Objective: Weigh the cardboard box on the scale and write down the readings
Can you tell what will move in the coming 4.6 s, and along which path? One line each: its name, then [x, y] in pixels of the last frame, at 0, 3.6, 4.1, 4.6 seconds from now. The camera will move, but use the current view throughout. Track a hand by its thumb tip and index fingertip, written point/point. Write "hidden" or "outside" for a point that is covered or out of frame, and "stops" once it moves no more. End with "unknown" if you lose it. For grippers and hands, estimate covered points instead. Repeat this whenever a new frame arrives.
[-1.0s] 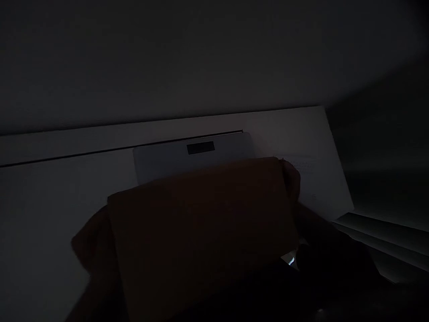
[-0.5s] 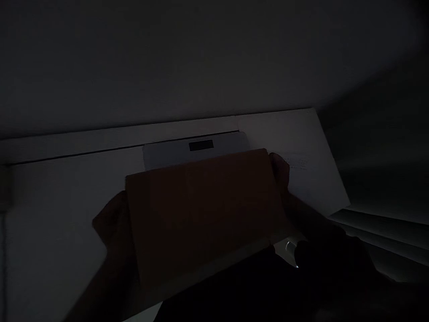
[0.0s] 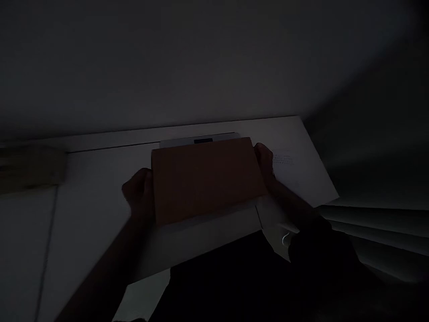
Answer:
brown cardboard box: [206, 179] [212, 192] [186, 205] outside
right hand: [257, 144]/[260, 157] [267, 197]/[253, 166] [248, 217]/[239, 172] [92, 280]/[102, 207]

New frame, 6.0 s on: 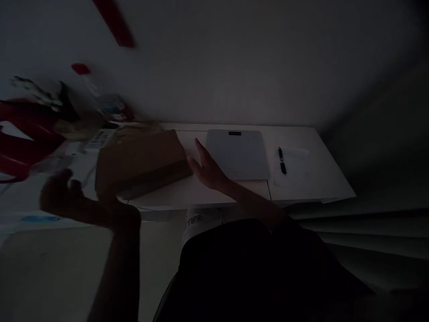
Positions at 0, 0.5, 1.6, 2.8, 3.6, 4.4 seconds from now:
black pen: [282, 161] [282, 161] [282, 161] [315, 146] [301, 150] [302, 149]
left hand: [108, 184]/[63, 174] [214, 157]/[209, 148] [209, 147]/[210, 136] [294, 197]/[304, 193] [294, 200]/[301, 195] [296, 199]/[301, 195]
right hand: [187, 156]/[193, 138] [251, 149]/[246, 139] [263, 149]/[261, 141] [301, 139]/[299, 147] [285, 146]/[287, 154] [286, 147]/[287, 154]

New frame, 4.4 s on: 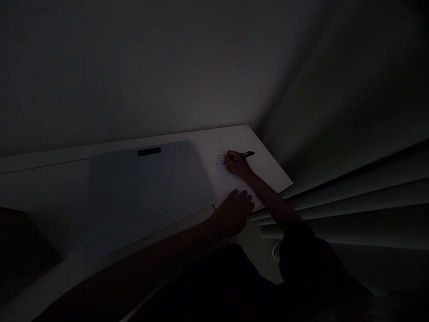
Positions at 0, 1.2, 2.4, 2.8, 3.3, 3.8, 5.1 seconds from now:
brown cardboard box: [23, 252] [23, 252] [23, 252] [23, 252] outside outside [141, 176]
black pen: [241, 156] [241, 163] [227, 172] [225, 168] stops
left hand: [250, 215]/[253, 205] [250, 216]/[254, 205] [97, 313]/[108, 290] unknown
right hand: [225, 156]/[229, 163] [225, 154]/[229, 155] [232, 161]/[222, 158] [161, 183]/[149, 171] outside outside [197, 165]/[191, 153]

